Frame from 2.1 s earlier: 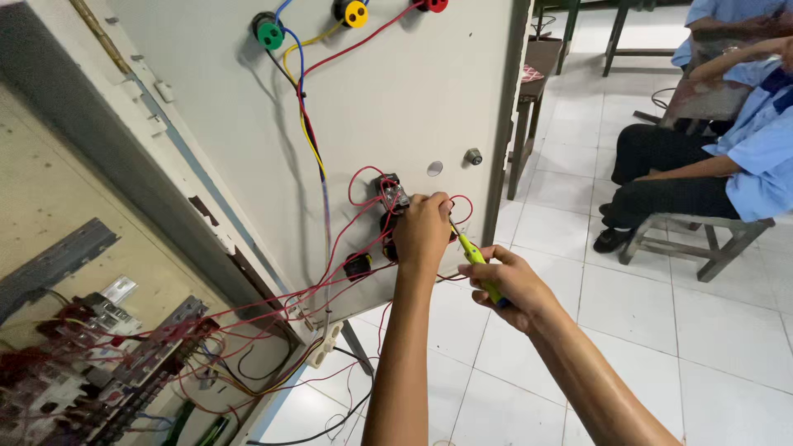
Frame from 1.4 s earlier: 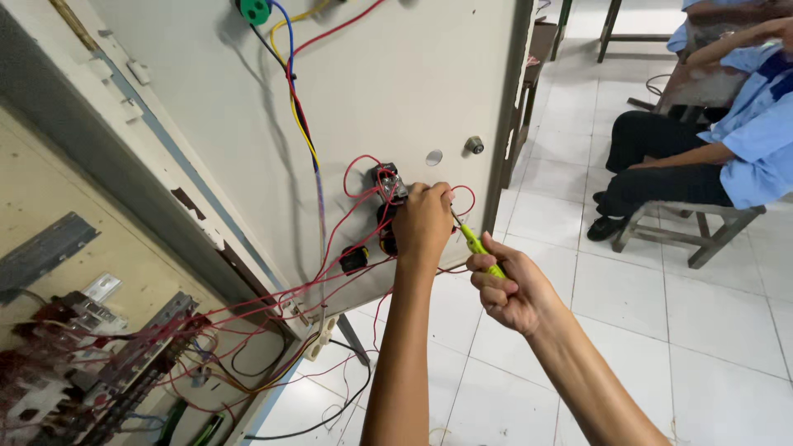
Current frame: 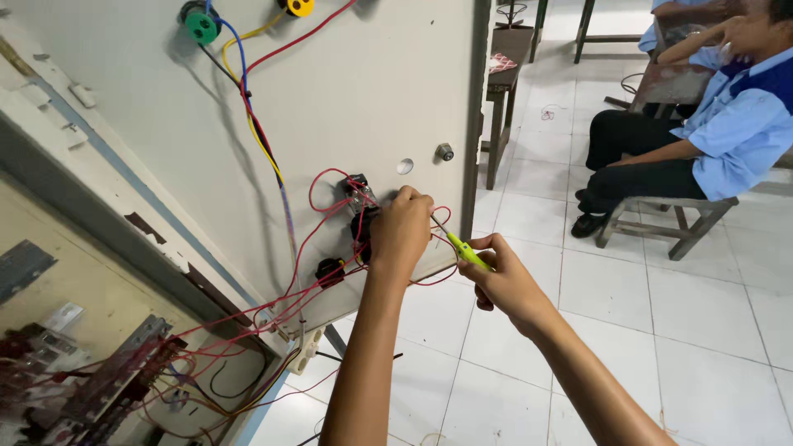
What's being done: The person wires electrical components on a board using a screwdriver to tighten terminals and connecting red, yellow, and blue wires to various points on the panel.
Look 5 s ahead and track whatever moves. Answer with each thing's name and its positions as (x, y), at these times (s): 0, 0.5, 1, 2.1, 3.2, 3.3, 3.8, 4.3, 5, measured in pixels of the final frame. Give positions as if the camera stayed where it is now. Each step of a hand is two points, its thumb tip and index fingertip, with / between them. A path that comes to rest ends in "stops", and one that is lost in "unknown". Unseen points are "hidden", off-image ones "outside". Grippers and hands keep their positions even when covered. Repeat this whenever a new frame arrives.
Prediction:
lime green screwdriver: (463, 250) (453, 241) (444, 232) (456, 238) (457, 241) (461, 269) (461, 205) (459, 200) (450, 204)
left hand: (429, 210)/(430, 211) (416, 215)/(420, 211) (408, 198)/(408, 199) (411, 205)/(414, 207) (409, 206)/(413, 208) (411, 206)/(415, 209) (419, 215)/(416, 218) stops
right hand: (459, 266)/(468, 249) (455, 245)/(462, 246) (440, 240)/(447, 238) (447, 250)/(455, 244) (459, 229)/(446, 238) (458, 250)/(443, 261) (441, 219)/(444, 199) (442, 208)/(448, 205) (446, 216)/(440, 206)

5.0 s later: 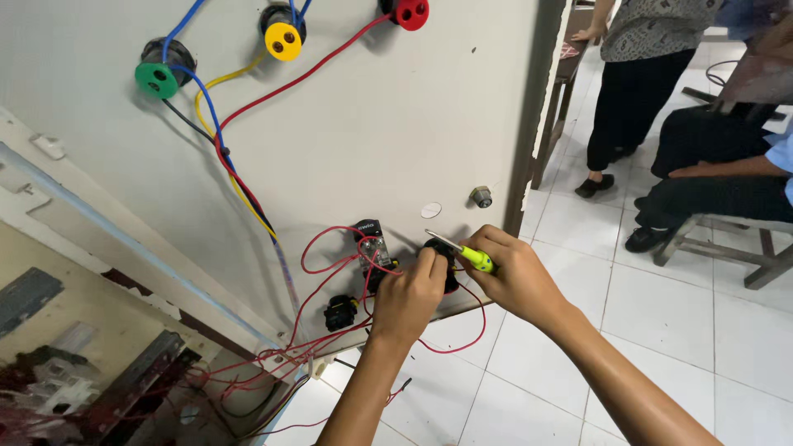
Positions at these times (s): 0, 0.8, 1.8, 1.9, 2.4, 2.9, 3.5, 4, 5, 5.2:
lime green screwdriver: (475, 258) (472, 271) (476, 270) (483, 271) (507, 339) (494, 324) (487, 303) (486, 305) (488, 299) (488, 299)
left hand: (439, 264)/(435, 267) (436, 332)/(445, 294) (406, 288)/(422, 271) (414, 284)/(421, 269) (409, 274)/(425, 259) (416, 274)/(430, 267) (421, 257)/(432, 246) stops
right hand: (468, 271)/(462, 259) (447, 284)/(443, 261) (453, 276)/(458, 253) (465, 283)/(471, 249) (512, 366)/(511, 335) (492, 349)/(493, 323) (493, 323)/(511, 321) (497, 327)/(516, 328) (499, 315)/(537, 322) (494, 318)/(517, 331)

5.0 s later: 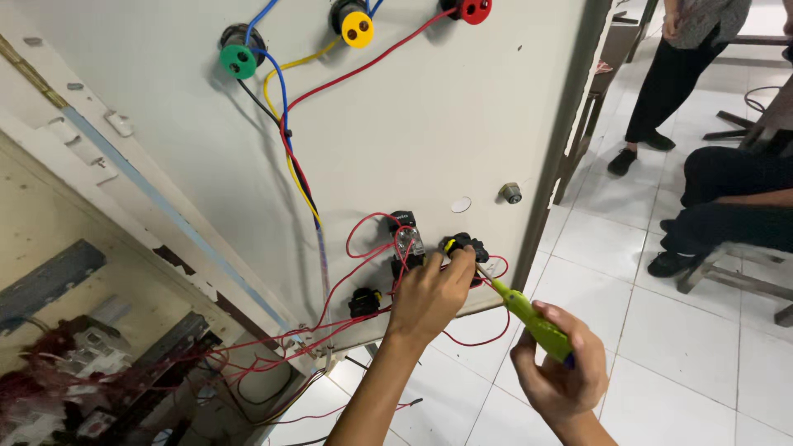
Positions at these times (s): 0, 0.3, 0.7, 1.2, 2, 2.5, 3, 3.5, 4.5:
lime green screwdriver: (523, 310) (522, 309) (539, 305) (525, 306) (576, 325) (571, 320) hidden hidden (580, 321)
left hand: (457, 259)/(464, 251) (456, 257)/(465, 252) (454, 257)/(467, 249) (451, 256)/(465, 250) (445, 271)/(448, 260) (443, 265)/(447, 259) (446, 266)/(447, 259) (462, 270)/(454, 279) (453, 283)/(460, 284)
right hand: (532, 327)/(578, 337) (525, 329)/(554, 345) (542, 328)/(584, 318) (528, 327)/(548, 337) (486, 277)/(478, 260) (486, 271)/(477, 266) (485, 275)/(477, 270) (487, 281)/(481, 276) (490, 293)/(485, 289)

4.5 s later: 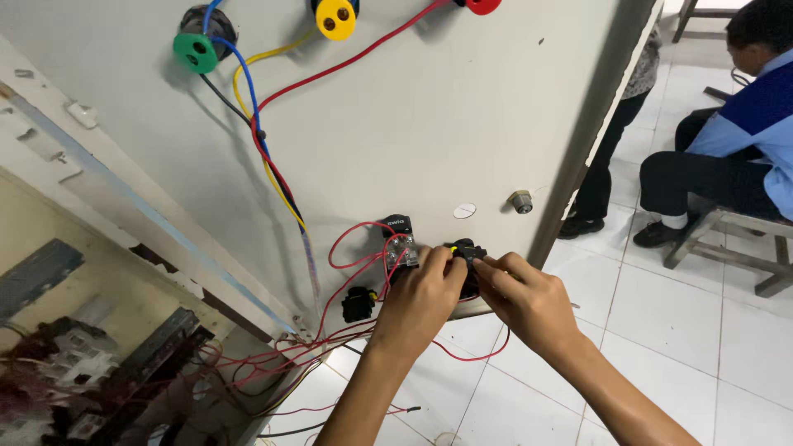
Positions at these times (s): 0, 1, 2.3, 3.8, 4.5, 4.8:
lime green screwdriver: (574, 305) (580, 303) (580, 304) (526, 310) (501, 305) (507, 300)
left hand: (446, 271)/(453, 271) (455, 264)/(458, 261) (456, 266)/(466, 262) (443, 249)/(451, 257) (444, 244)/(448, 257) (450, 249)/(451, 259)
right hand: (483, 279)/(478, 275) (488, 278)/(481, 277) (487, 283)/(480, 279) (539, 341)/(544, 312) (499, 323)/(524, 335) (527, 318)/(524, 322)

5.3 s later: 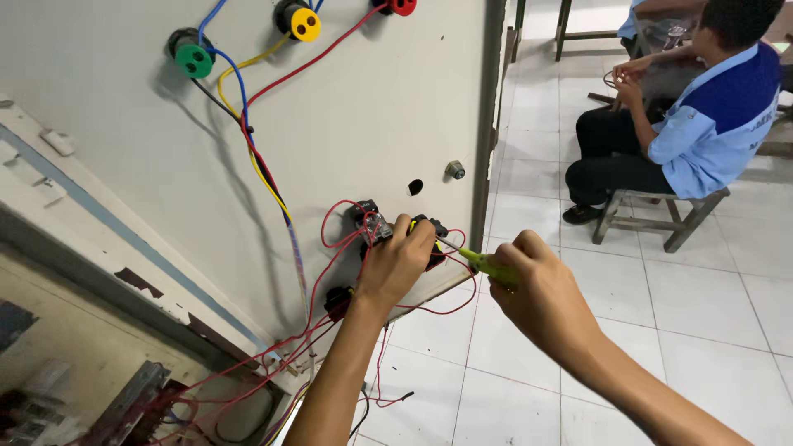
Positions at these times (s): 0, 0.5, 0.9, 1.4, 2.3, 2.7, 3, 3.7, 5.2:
lime green screwdriver: (486, 264) (481, 263) (475, 265) (474, 267) (464, 265) (470, 263) (481, 265) (482, 266) (475, 263)
left hand: (421, 233)/(423, 244) (421, 231)/(421, 245) (416, 238)/(420, 251) (420, 238)/(422, 250) (418, 235)/(419, 250) (409, 235)/(416, 249) (411, 233)/(417, 247) (406, 241)/(418, 252) (401, 236)/(411, 242)
right hand: (501, 282)/(497, 264) (500, 282)/(495, 262) (487, 269)/(496, 278) (484, 272)/(494, 270) (483, 275)/(488, 275) (495, 273)/(482, 262) (469, 278)/(492, 251) (500, 277)/(481, 267) (486, 284)/(483, 263)

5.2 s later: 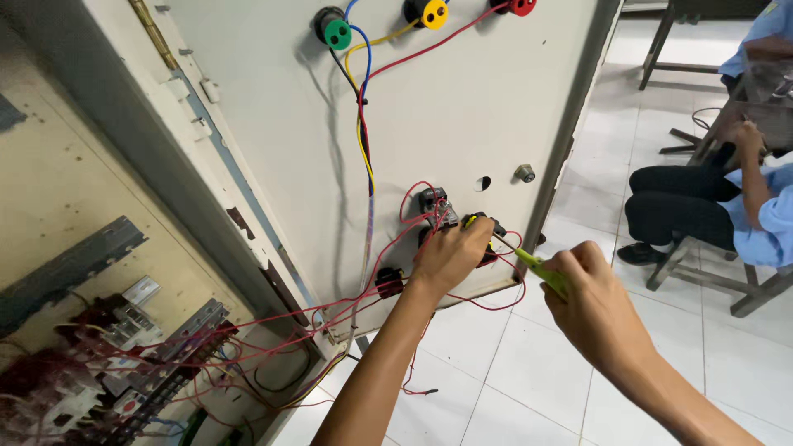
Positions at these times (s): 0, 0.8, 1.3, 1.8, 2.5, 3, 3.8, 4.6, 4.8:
right hand: (548, 291)/(549, 271) (550, 282)/(556, 278) (535, 264)/(542, 270) (538, 268)/(542, 278) (518, 280)/(538, 264) (535, 261)/(540, 261) (522, 287)/(548, 260) (524, 283)/(539, 274) (530, 269)/(530, 268)

